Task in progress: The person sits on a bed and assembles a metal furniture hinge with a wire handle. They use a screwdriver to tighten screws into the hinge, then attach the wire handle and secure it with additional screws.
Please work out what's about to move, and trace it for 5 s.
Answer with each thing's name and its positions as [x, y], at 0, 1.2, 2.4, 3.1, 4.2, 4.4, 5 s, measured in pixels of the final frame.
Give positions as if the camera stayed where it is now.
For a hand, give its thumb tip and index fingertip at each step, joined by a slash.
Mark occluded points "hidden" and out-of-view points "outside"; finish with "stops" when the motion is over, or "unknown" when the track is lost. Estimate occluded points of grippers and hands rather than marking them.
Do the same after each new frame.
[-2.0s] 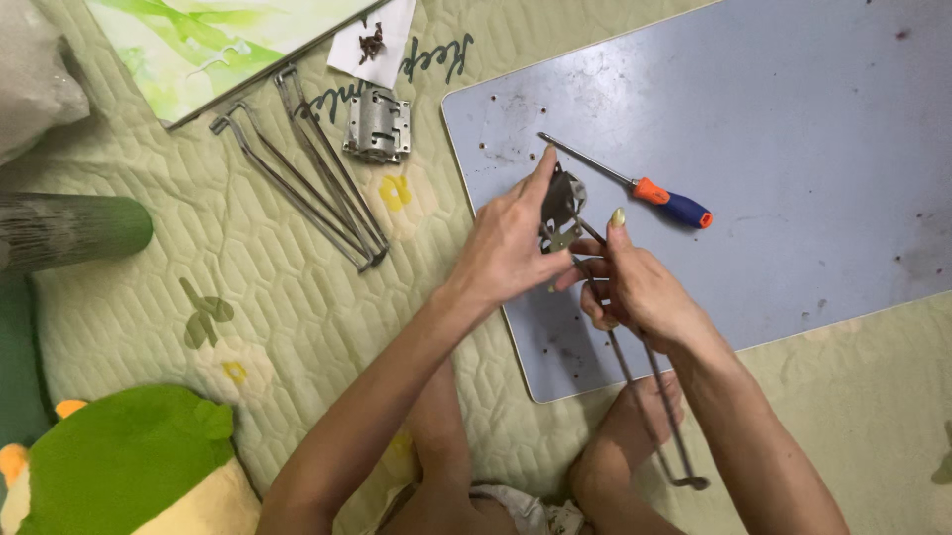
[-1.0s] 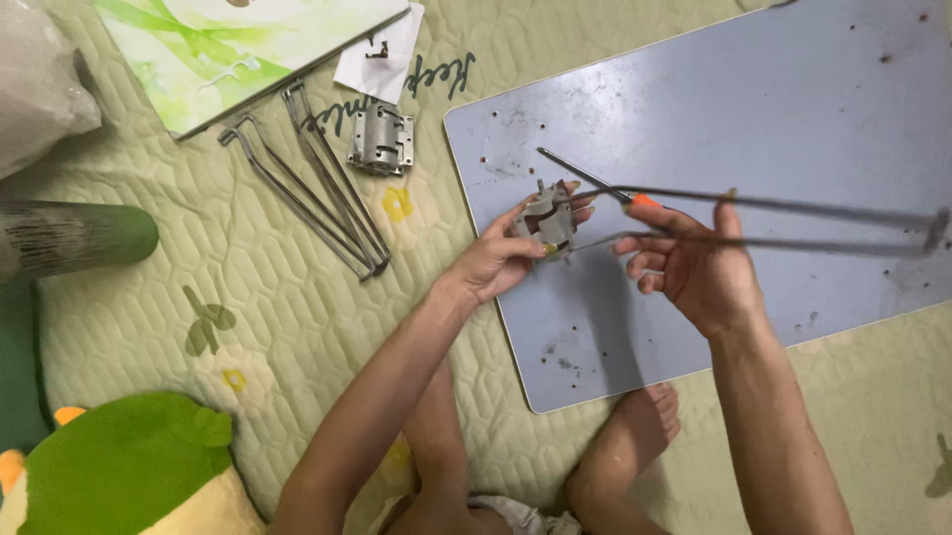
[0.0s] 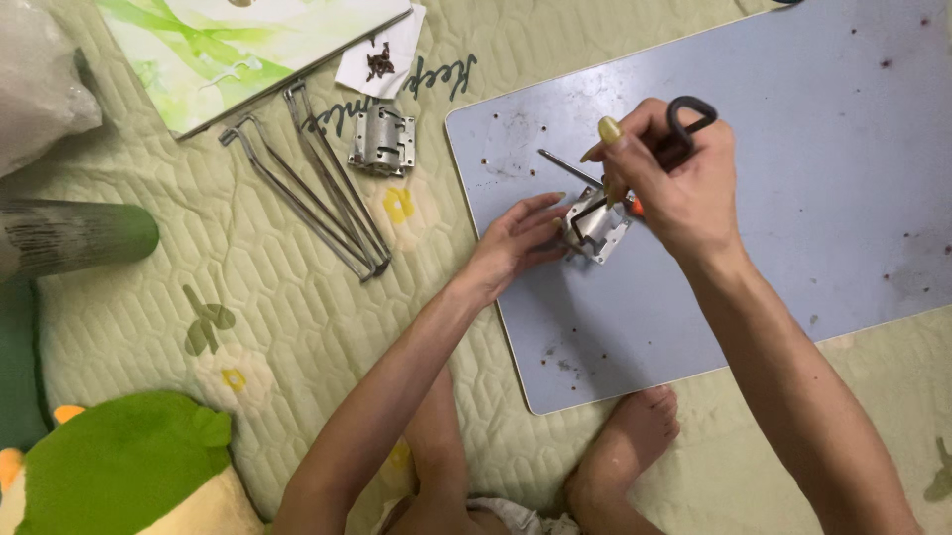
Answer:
silver metal hinge bracket: [593, 226] [513, 146] [514, 138] [508, 138] [504, 166] [507, 167] [518, 160]
dark hairpin wire handle: [649, 166] [466, 80] [431, 75] [464, 82] [675, 161] [669, 184] [679, 183]
left hand: [552, 229]/[556, 197] [488, 100]/[497, 90] [498, 136]/[474, 79] [514, 178]/[501, 108] [485, 119]/[520, 136] [501, 118]/[527, 139] [483, 101]/[548, 131]
right hand: [606, 127]/[611, 159] [477, 108]/[489, 37] [534, 213]/[532, 157] [534, 210]/[525, 160] [548, 209]/[559, 114] [537, 212]/[559, 126] [543, 176]/[577, 152]

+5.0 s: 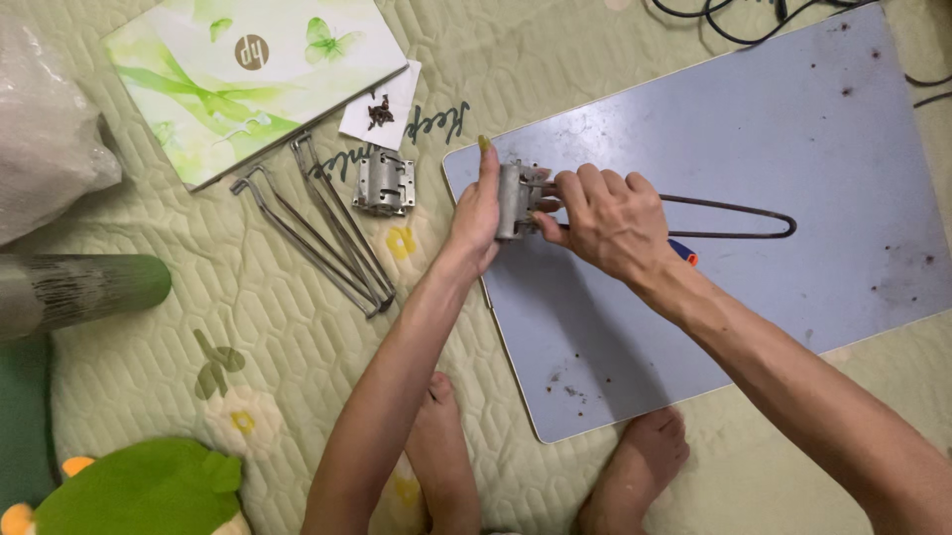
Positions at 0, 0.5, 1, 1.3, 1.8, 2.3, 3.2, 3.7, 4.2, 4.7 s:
silver metal hinge bracket: [516, 201] [534, 194] [513, 185] [514, 178] [513, 178] [508, 179] [521, 182] [516, 186] stops
dark hairpin wire handle: [665, 217] [640, 222] [626, 220] [625, 214] [612, 200] [612, 200] [610, 203] [609, 205] [619, 211] [618, 214]
orange and blue screwdriver: [632, 224] [632, 224] [632, 224] [632, 224] [623, 228] [610, 269] [608, 278] stops
left hand: [484, 150]/[542, 175] [497, 161]/[537, 170] [454, 180]/[456, 165] [509, 196]/[486, 164] [520, 191]/[488, 163] [519, 192]/[487, 163] [523, 230]/[512, 182] [519, 228]/[490, 168] [520, 224]/[499, 165] [517, 219]/[502, 171]
right hand: [541, 215]/[571, 192] [561, 224]/[581, 179] [528, 221]/[549, 159] [527, 218]/[551, 152] [660, 277]/[696, 255] [651, 302]/[672, 274] [624, 231]/[623, 182] [615, 235]/[620, 181] [549, 216]/[558, 170] [550, 220]/[562, 175]

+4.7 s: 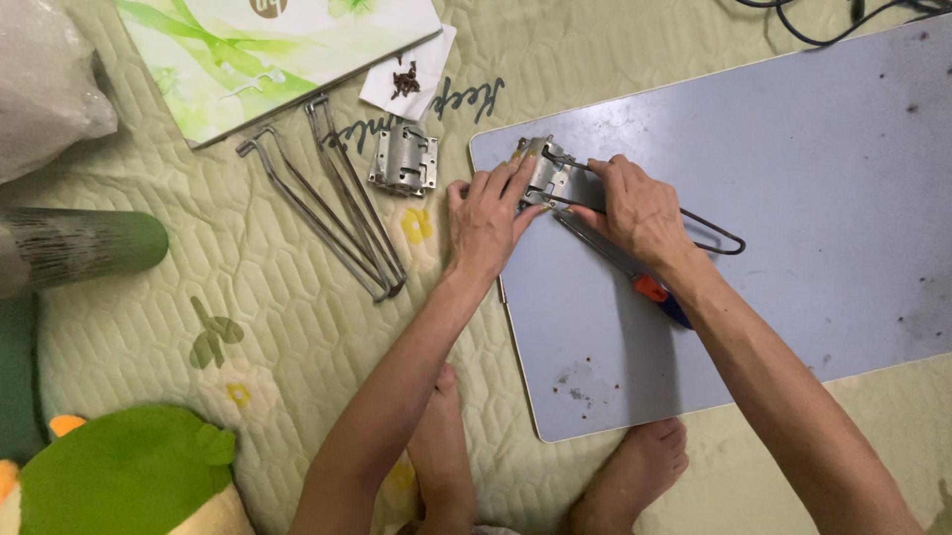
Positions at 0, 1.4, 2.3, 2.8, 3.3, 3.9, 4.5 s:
dark hairpin wire handle: [653, 215] [643, 217] [642, 218] stops
left hand: [541, 210]/[530, 156] [521, 235]/[489, 178] [564, 265]/[522, 191] stops

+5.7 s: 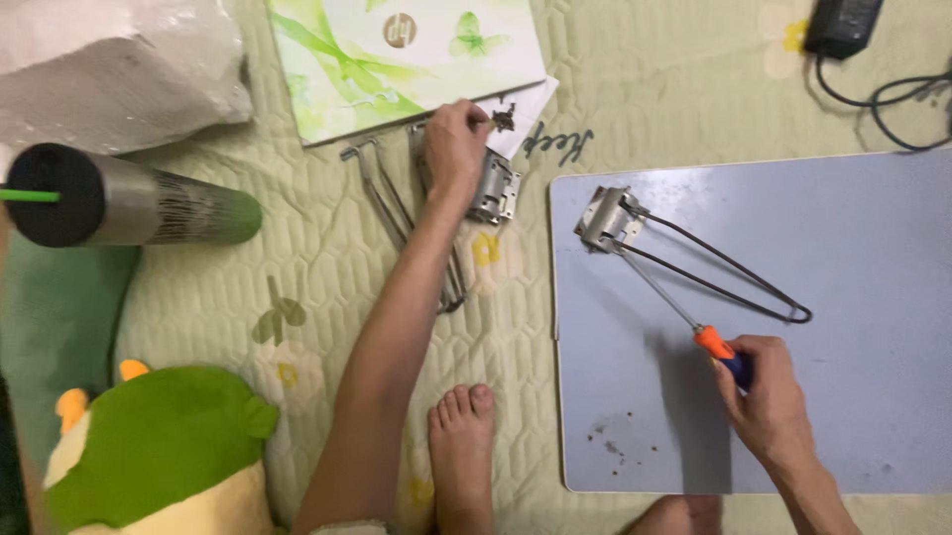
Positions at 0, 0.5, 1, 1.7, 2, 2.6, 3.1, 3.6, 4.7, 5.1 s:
orange and blue screwdriver: [698, 328] [717, 302] [703, 287] [692, 302] [694, 307] [708, 315] [728, 282] [679, 167] [636, 154] [635, 159]
small dark screw: hidden hidden hidden [570, 200] [574, 211] [584, 230] [610, 203] hidden hidden hidden
left hand: [486, 122]/[479, 113] [496, 137]/[490, 127] [502, 134]/[495, 125] [555, 198]/[568, 190] [560, 211]/[571, 202] [569, 221]/[578, 216] [559, 210]/[570, 212] [663, 196]/[667, 160] [635, 171]/[641, 159] [636, 175]/[639, 165]
right hand: [715, 365]/[737, 345] [726, 339]/[749, 325] [714, 327]/[733, 312] [713, 339]/[737, 318] [715, 343]/[741, 323] [753, 347]/[763, 342] [752, 317]/[786, 303] [713, 162]/[766, 140] [637, 135]/[670, 115] [636, 143]/[667, 123]

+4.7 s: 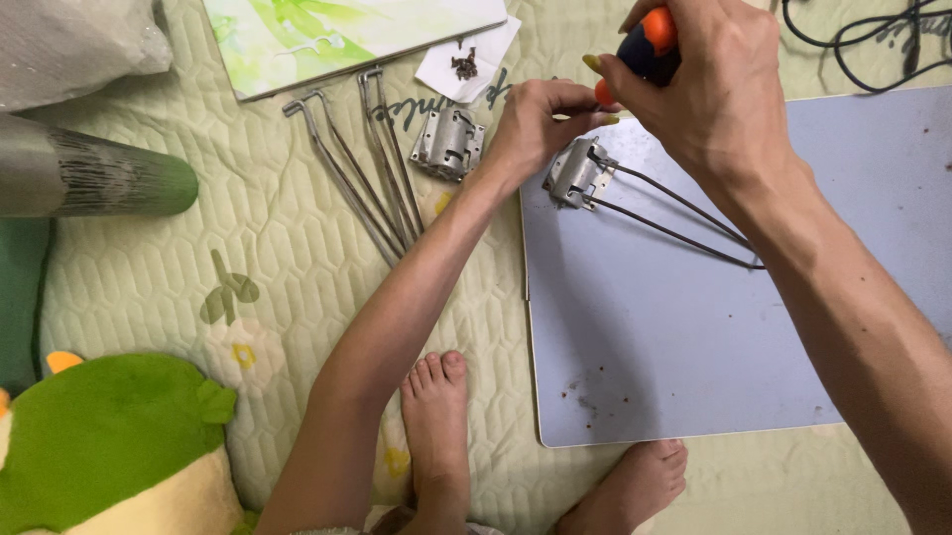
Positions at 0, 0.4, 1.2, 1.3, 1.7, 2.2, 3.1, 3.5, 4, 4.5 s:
orange and blue screwdriver: [608, 95] [608, 100] [599, 118] [598, 121] [607, 113] [615, 99] [619, 89] [615, 112] [616, 102] [617, 98]
left hand: [605, 116]/[612, 103] [607, 121]/[609, 110] [564, 179]/[572, 123] [553, 196]/[561, 129] [553, 201]/[568, 136] [550, 190]/[565, 116] [640, 105]/[639, 60] [649, 115]/[649, 79] [639, 110]/[641, 65] [636, 114]/[636, 72]
right hand: [615, 65]/[651, 38] [614, 74]/[648, 46] [599, 129]/[613, 88] [608, 128]/[618, 89] [626, 115]/[631, 69] [618, 62]/[675, 22] [645, 78]/[641, 61] [623, 75]/[688, 48] [607, 93]/[682, 69] [662, 99]/[638, 65]

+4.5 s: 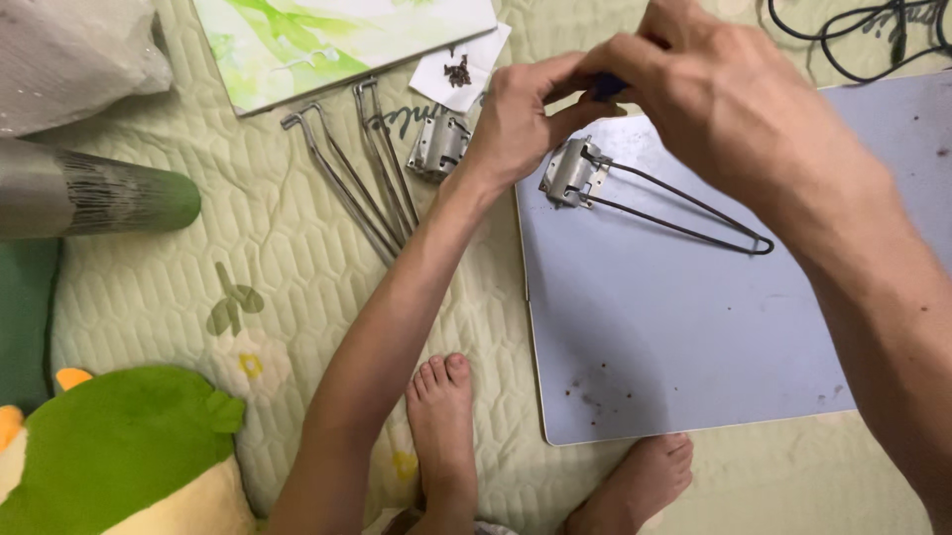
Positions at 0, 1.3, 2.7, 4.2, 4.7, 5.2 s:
orange and blue screwdriver: [598, 92] [583, 93] [583, 93] [651, 117] [609, 145] [605, 144]
left hand: [617, 108]/[615, 68] [627, 106]/[616, 86] [658, 116]/[616, 84] [712, 123]/[679, 108] [629, 163]/[585, 140] [651, 187]/[659, 187]
right hand: [640, 91]/[617, 59] [641, 84]/[658, 65] [582, 81]/[652, 78] [680, 83]/[721, 85] [665, 139]/[654, 118] [630, 150]/[662, 147]

